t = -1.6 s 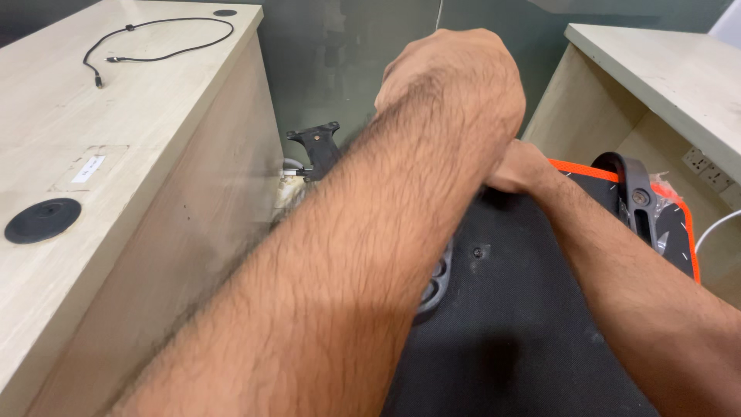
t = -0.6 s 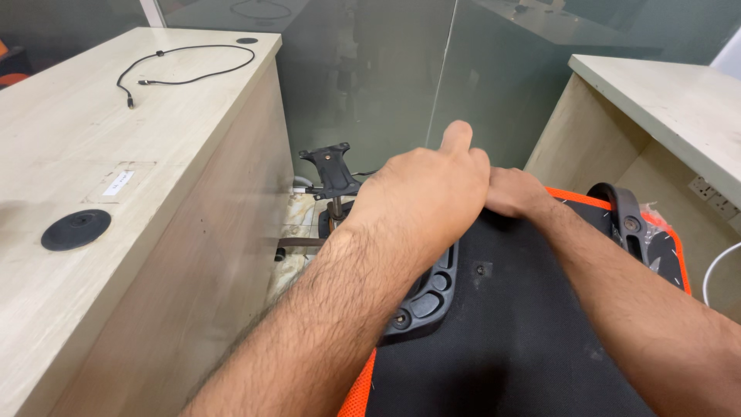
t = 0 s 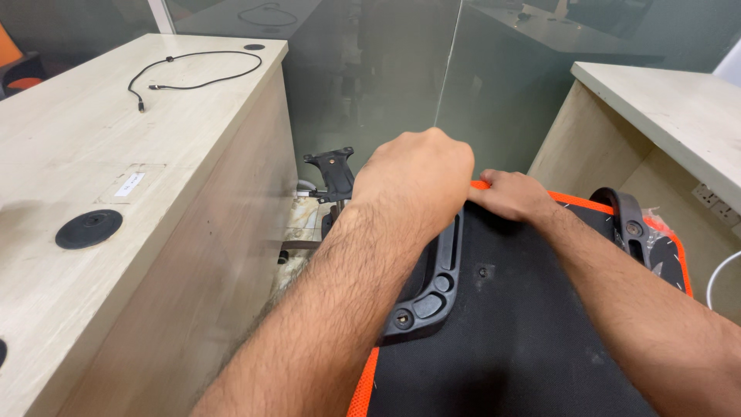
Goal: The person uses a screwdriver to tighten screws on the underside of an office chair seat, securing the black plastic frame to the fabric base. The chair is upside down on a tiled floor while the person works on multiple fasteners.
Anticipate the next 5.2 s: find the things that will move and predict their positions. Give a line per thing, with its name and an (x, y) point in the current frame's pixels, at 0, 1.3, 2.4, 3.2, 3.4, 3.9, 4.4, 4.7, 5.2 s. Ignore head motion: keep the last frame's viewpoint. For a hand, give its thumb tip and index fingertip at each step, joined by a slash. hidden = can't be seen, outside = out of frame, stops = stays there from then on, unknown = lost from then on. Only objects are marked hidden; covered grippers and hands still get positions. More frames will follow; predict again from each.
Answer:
red and black screwdriver: hidden (479, 117) (468, 149) (491, 132) (505, 133) (466, 109) (494, 124) (490, 136) (496, 155)
black chair seat with orange trim: (523, 317) (524, 323) (522, 330) (522, 331) (521, 334) stops
left hand: (441, 195)/(440, 181) (501, 120)/(489, 82) (483, 156)/(472, 125) (501, 142)/(488, 99) (526, 145)/(508, 107) (485, 112)/(458, 75) (526, 130)/(496, 104) (538, 127)/(490, 90) (496, 90)/(516, 162)
right hand: (463, 190)/(484, 180) (466, 195)/(482, 184) (467, 205)/(479, 186) (473, 204)/(478, 193) (472, 203)/(478, 197) (465, 205)/(479, 192) (462, 210)/(472, 188) (465, 208)/(472, 193) (458, 205)/(490, 195)

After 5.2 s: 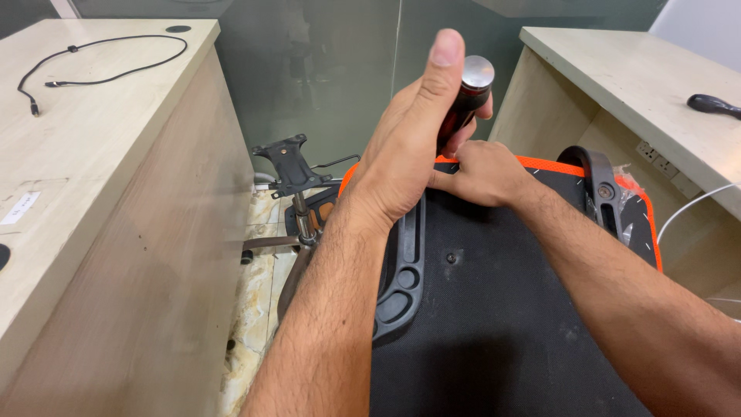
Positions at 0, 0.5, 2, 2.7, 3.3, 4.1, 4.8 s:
red and black screwdriver: (455, 119) (448, 112) hidden hidden hidden hidden (381, 194)
left hand: (449, 40)/(477, 125) (456, 56)/(463, 106) (439, 102)/(414, 89) (377, 211)/(367, 214) (369, 199)/(380, 163) (374, 195)/(365, 196) (371, 212)/(354, 177)

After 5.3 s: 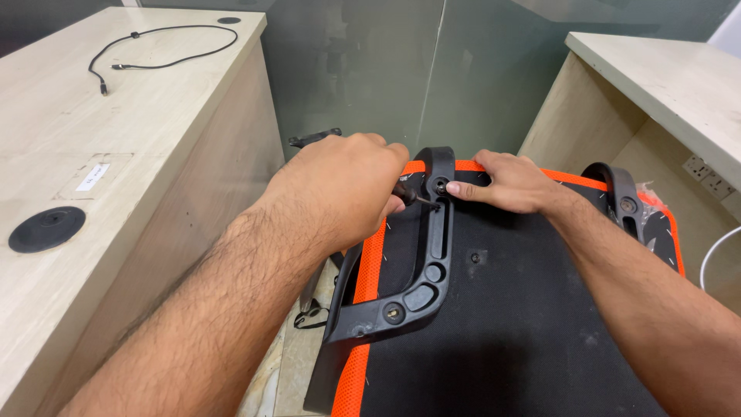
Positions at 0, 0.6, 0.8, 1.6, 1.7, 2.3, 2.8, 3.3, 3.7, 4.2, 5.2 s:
red and black screwdriver: (403, 191) (404, 178) (405, 176) (433, 188) (428, 208) (437, 244) (413, 214) (360, 179) (368, 172) (379, 173) (400, 107)
black chair seat with orange trim: (515, 305) (517, 307) (518, 307) (520, 306) (519, 305) (522, 308) (523, 307) (533, 309) (525, 316) (521, 317) (507, 322)
left hand: (402, 208)/(381, 178) (402, 196)/(378, 171) (404, 193)/(379, 168) (428, 209)/(410, 181) (421, 223)/(402, 200) (412, 267)/(398, 246) (418, 233)/(401, 227) (375, 191)/(376, 189) (386, 172)/(391, 185) (415, 180)/(402, 189) (400, 126)/(396, 147)
right hand: (449, 191)/(482, 179) (447, 185)/(481, 173) (448, 182)/(482, 175) (451, 179)/(485, 169) (452, 178)/(487, 170) (455, 177)/(490, 164) (452, 175)/(496, 167) (467, 167)/(512, 168) (460, 176)/(507, 173) (457, 178)/(503, 168) (441, 180)/(499, 163)

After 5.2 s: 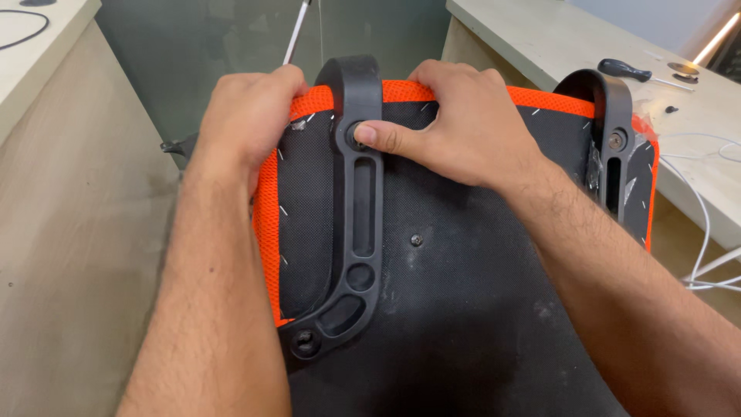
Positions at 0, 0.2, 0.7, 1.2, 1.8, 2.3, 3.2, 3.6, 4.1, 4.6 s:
red and black screwdriver: (288, 56) (278, 82) (277, 84) (273, 87) (276, 87) (273, 87) (275, 90) (279, 91) stops
left hand: (294, 82)/(299, 111) (299, 77)/(296, 110) (304, 72)/(294, 114) (302, 73)/(289, 119) (304, 73)/(293, 118) (302, 72)/(289, 117) (306, 77)/(292, 117) stops
right hand: (360, 140)/(426, 105) (368, 134)/(422, 95) (362, 129)/(389, 76) (366, 157)/(370, 112) (348, 134)/(370, 120) (351, 133)/(370, 119) (355, 137)/(368, 120) (339, 136)/(390, 137) (355, 141)/(377, 128) (349, 133)/(389, 133)

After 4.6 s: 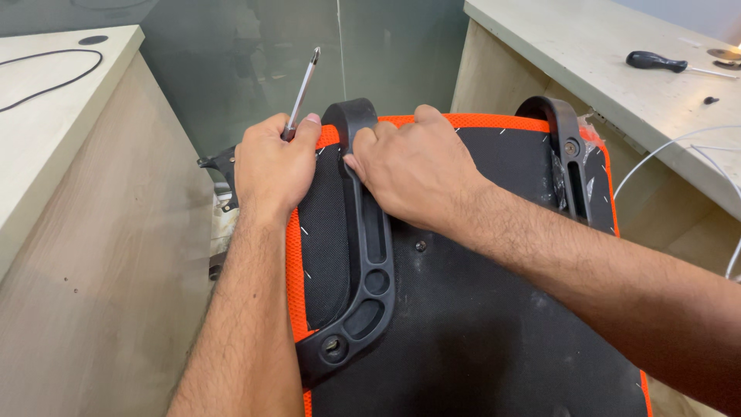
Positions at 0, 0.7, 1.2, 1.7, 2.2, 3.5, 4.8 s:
red and black screwdriver: (288, 132) (288, 133) (287, 134) (287, 137) (282, 137) (372, 106) (432, 95)
left hand: (313, 117)/(303, 154) (312, 118)/(303, 152) (310, 120)/(302, 152) (312, 122)/(302, 154) (307, 122)/(297, 157) (277, 49)/(320, 50) (308, 80)/(298, 110)
right hand: (348, 161)/(383, 158) (351, 165)/(380, 155) (360, 169)/(391, 156) (353, 169)/(373, 155) (361, 153)/(391, 140) (387, 166)/(410, 138) (431, 75)/(403, 108)

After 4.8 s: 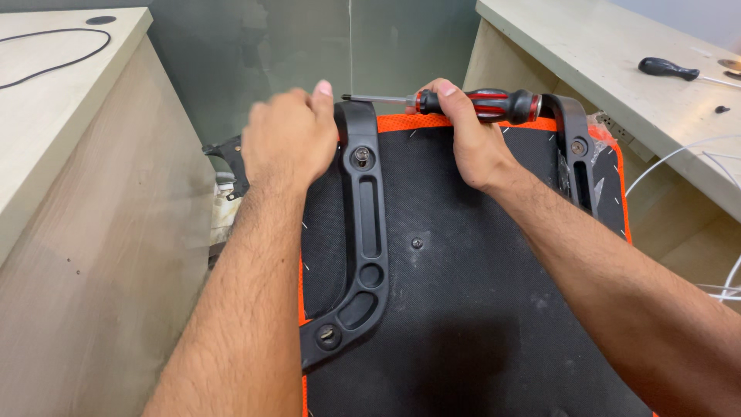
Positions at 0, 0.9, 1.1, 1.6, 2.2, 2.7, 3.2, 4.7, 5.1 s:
red and black screwdriver: (446, 103) (522, 108) (545, 129) (573, 193) (536, 147) (507, 117) (479, 111) (488, 110) (488, 106)
left hand: (323, 78)/(310, 106) (316, 124)/(313, 152) (317, 122)/(314, 151) (316, 121)/(312, 151) (312, 117)/(310, 149) (310, 114)/(308, 145) (308, 112)/(308, 145) (367, 124)/(302, 158) (369, 135)/(302, 166)
right hand: (447, 83)/(415, 112) (525, 86)/(473, 106) (553, 104)/(517, 133) (616, 167)/(566, 184) (545, 148)/(518, 139) (511, 119)/(484, 108) (469, 116)/(457, 98) (489, 107)/(463, 99) (507, 95)/(471, 95)

